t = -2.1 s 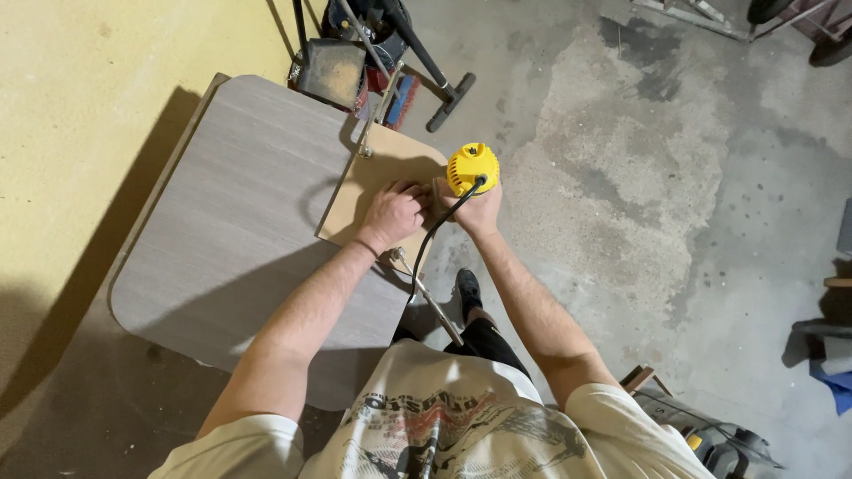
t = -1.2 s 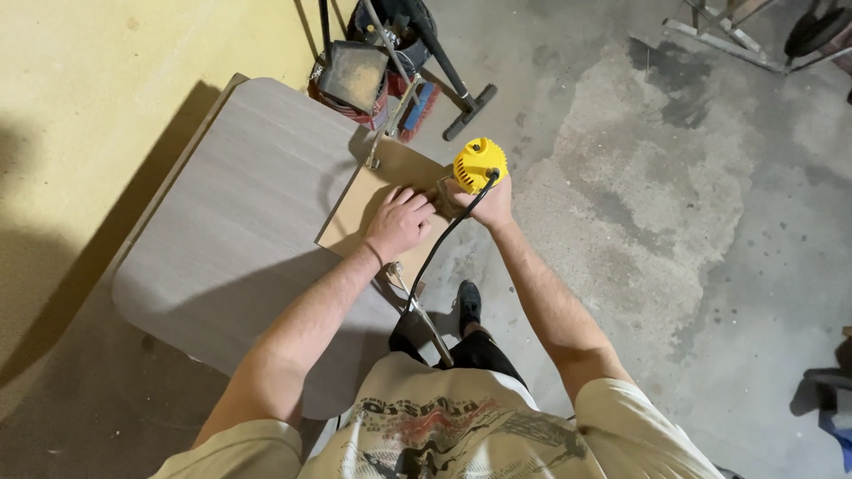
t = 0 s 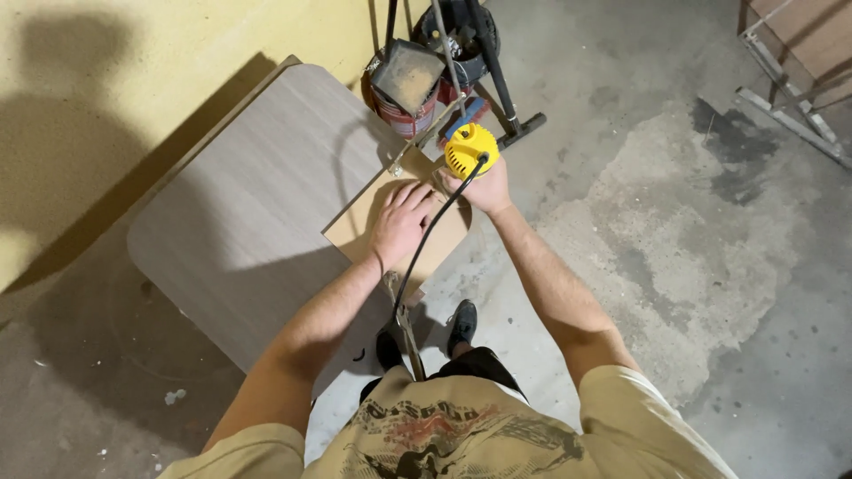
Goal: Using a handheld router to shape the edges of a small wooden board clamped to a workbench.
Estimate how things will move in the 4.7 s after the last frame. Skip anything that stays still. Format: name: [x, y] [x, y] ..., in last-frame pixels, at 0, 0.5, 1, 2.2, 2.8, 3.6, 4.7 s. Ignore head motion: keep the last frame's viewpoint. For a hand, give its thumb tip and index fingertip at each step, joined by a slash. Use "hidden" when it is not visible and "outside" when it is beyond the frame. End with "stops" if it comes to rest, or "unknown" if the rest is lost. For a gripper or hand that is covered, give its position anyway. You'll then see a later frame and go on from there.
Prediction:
yellow handheld trim router: [467, 157] [410, 257] [174, 451] [41, 425] [46, 444] stops
left hand: [426, 217]/[437, 196] [384, 312]/[376, 273] outside [82, 432]/[63, 452] [202, 379]/[162, 371] [433, 251]/[434, 224] [432, 251]/[434, 224]
right hand: [440, 176]/[461, 147] [394, 281]/[393, 239] outside [436, 278]/[458, 259] [466, 249]/[471, 224] [474, 197]/[454, 184] [460, 255]/[474, 231]

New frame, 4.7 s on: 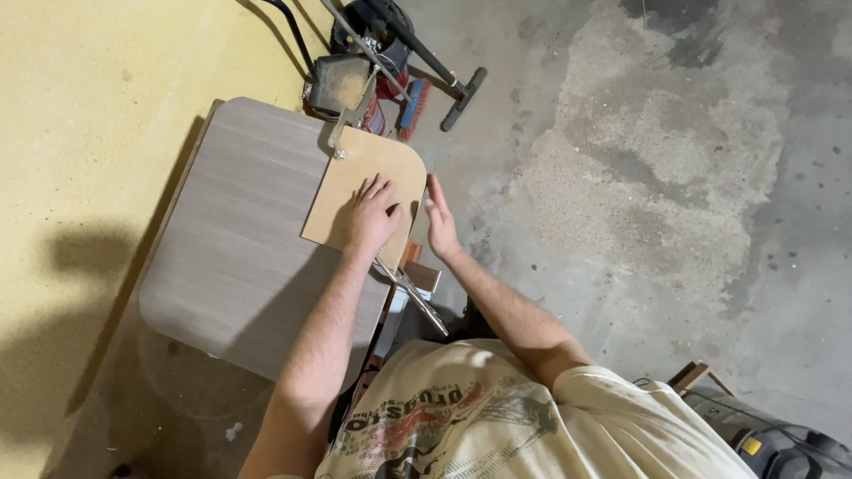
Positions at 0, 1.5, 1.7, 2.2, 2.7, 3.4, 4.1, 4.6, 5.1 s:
metal locking C-clamp: [410, 293] [412, 285] [418, 278] [426, 320] [224, 457] [224, 451] [232, 438] stops
metal locking C-clamp: [354, 117] [354, 117] [354, 117] [354, 117] [354, 117] [354, 117] [368, 104] [375, 104] [322, 143]
left hand: [402, 207]/[394, 183] [442, 294]/[425, 295] [441, 278]/[433, 275] [445, 349]/[441, 338] [274, 441]/[252, 448] [241, 424]/[223, 454] [355, 140]/[349, 135] [355, 130]/[352, 124] [330, 199]/[315, 193]
right hand: [428, 199]/[431, 172] [449, 336]/[434, 314] [455, 325]/[454, 322] [448, 366]/[447, 357] [394, 433]/[391, 422] [403, 147]/[398, 179] [382, 76]/[376, 88] [390, 82]/[390, 87] [319, 90]/[324, 105]

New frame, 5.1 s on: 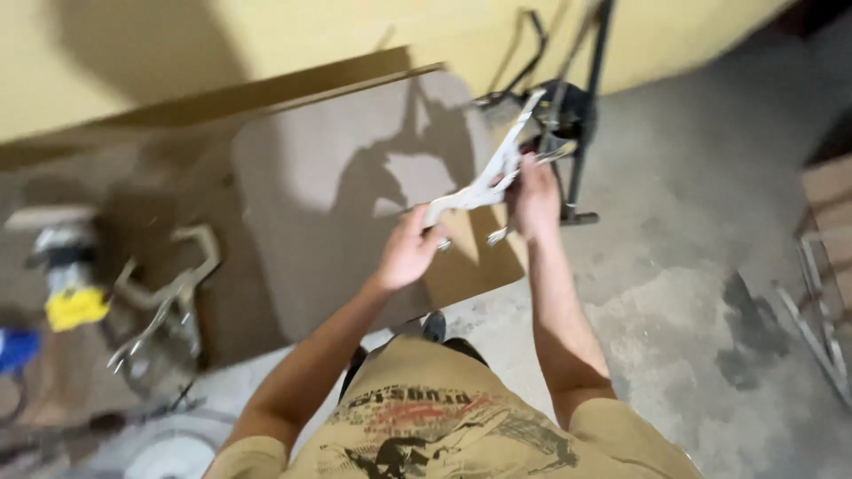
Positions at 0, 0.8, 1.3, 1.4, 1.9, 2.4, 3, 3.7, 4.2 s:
metal locking C-clamp: [487, 186] [212, 291] [190, 305] [183, 321] stops
small tan MDF template with a rounded corner: [466, 255] [466, 255] [466, 255] [466, 255] [475, 242] [449, 154] [426, 120] [460, 138] [510, 197]
large grey laminate board with rounded corners: [375, 206] [375, 206] [375, 206] [375, 206] [375, 206] [375, 206] [375, 206] [407, 219] [414, 220]
left hand: [447, 224]/[439, 206] [176, 321]/[170, 324] [235, 333]/[219, 330] [288, 337]/[286, 321] [445, 309]/[449, 279] [406, 157]/[388, 143] [388, 118]/[365, 107] [366, 336]/[378, 350] [293, 246]/[295, 263]
right hand: [526, 155]/[514, 163] [209, 300]/[222, 282] [467, 274]/[462, 266] [529, 260]/[527, 253] [540, 251]/[538, 230] [497, 142]/[506, 126] [467, 100]/[480, 90] [505, 128]/[506, 130] [553, 224]/[557, 235]

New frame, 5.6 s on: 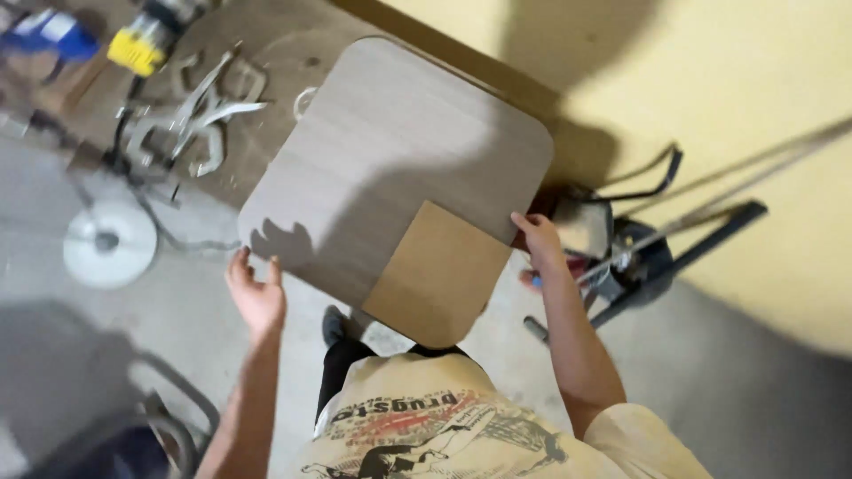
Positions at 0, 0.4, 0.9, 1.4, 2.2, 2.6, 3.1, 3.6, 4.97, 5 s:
small tan MDF template with a rounded corner: [438, 274] [440, 268] [441, 267] [449, 272] [449, 257] [448, 254] [448, 256] [446, 255] [452, 272] [453, 273]
large grey laminate board with rounded corners: [397, 190] [414, 188] [424, 199] [434, 192] stops
left hand: [274, 260]/[247, 249] [404, 317]/[404, 314] [427, 315]/[416, 314] [431, 312]/[400, 307] [433, 297]/[405, 292] [438, 324]/[439, 319] [437, 324]/[436, 319] [449, 327]/[453, 326] [418, 312]/[403, 310] [418, 312]/[404, 310]
right hand: [508, 212]/[521, 217] [511, 216]/[528, 212] [513, 210]/[519, 206] [525, 236]/[516, 251] [520, 217]/[508, 227] [522, 204]/[507, 219] [520, 212]/[502, 223] [518, 208]/[500, 219] [514, 276]/[494, 253] [515, 277]/[495, 254]

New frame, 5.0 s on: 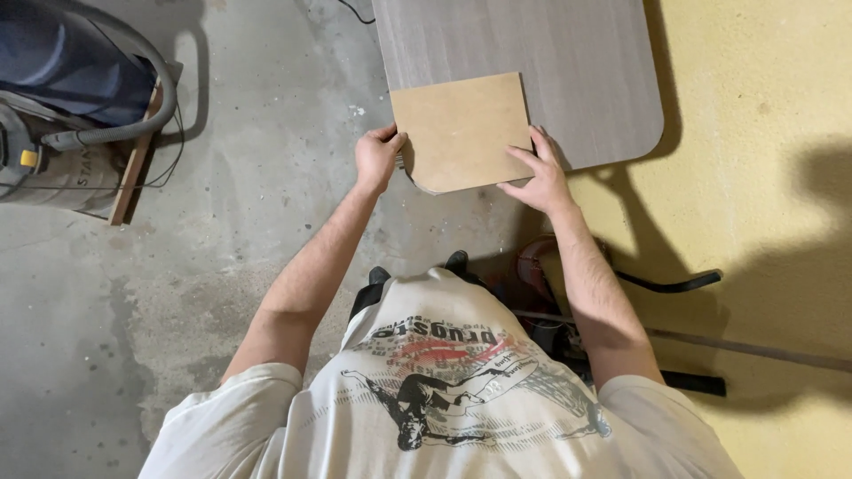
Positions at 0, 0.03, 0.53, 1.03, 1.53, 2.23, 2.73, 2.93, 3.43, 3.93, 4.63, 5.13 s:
left hand: [408, 133]/[399, 124] [408, 133]/[400, 125] [404, 133]/[396, 122] [405, 133]/[398, 124] [412, 135]/[400, 125] [404, 120]/[385, 88] [406, 118]/[397, 92] [406, 119]/[396, 92] [414, 177]/[405, 165] [409, 149]/[400, 135] [408, 148]/[400, 145] [406, 148]/[399, 146]
right hand: [499, 188]/[506, 149] [499, 188]/[505, 148] [450, 192]/[447, 174] stops

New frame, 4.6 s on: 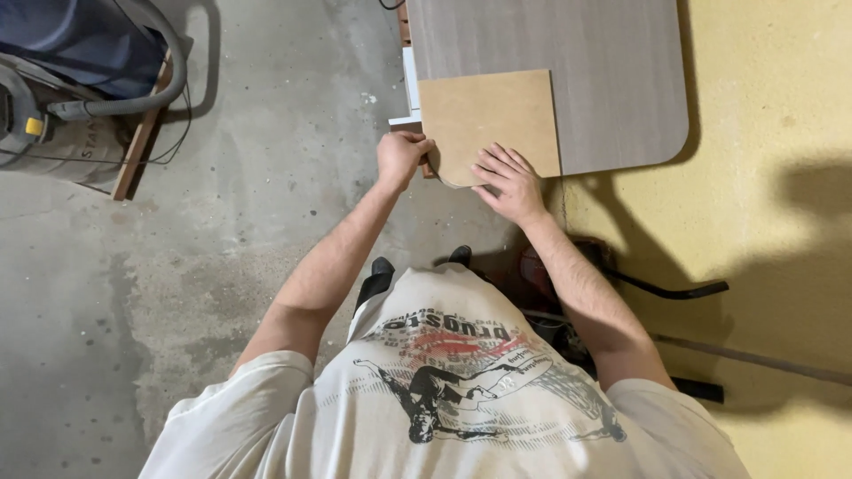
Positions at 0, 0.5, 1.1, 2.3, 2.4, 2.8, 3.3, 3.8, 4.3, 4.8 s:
left hand: [432, 140]/[423, 137] [431, 140]/[422, 138] [429, 140]/[422, 138] [425, 171]/[424, 149] [430, 157]/[430, 137] [437, 137]/[421, 111] [415, 97]/[421, 88] [419, 95]/[414, 87] [431, 100]/[417, 91] [431, 100]/[417, 92]

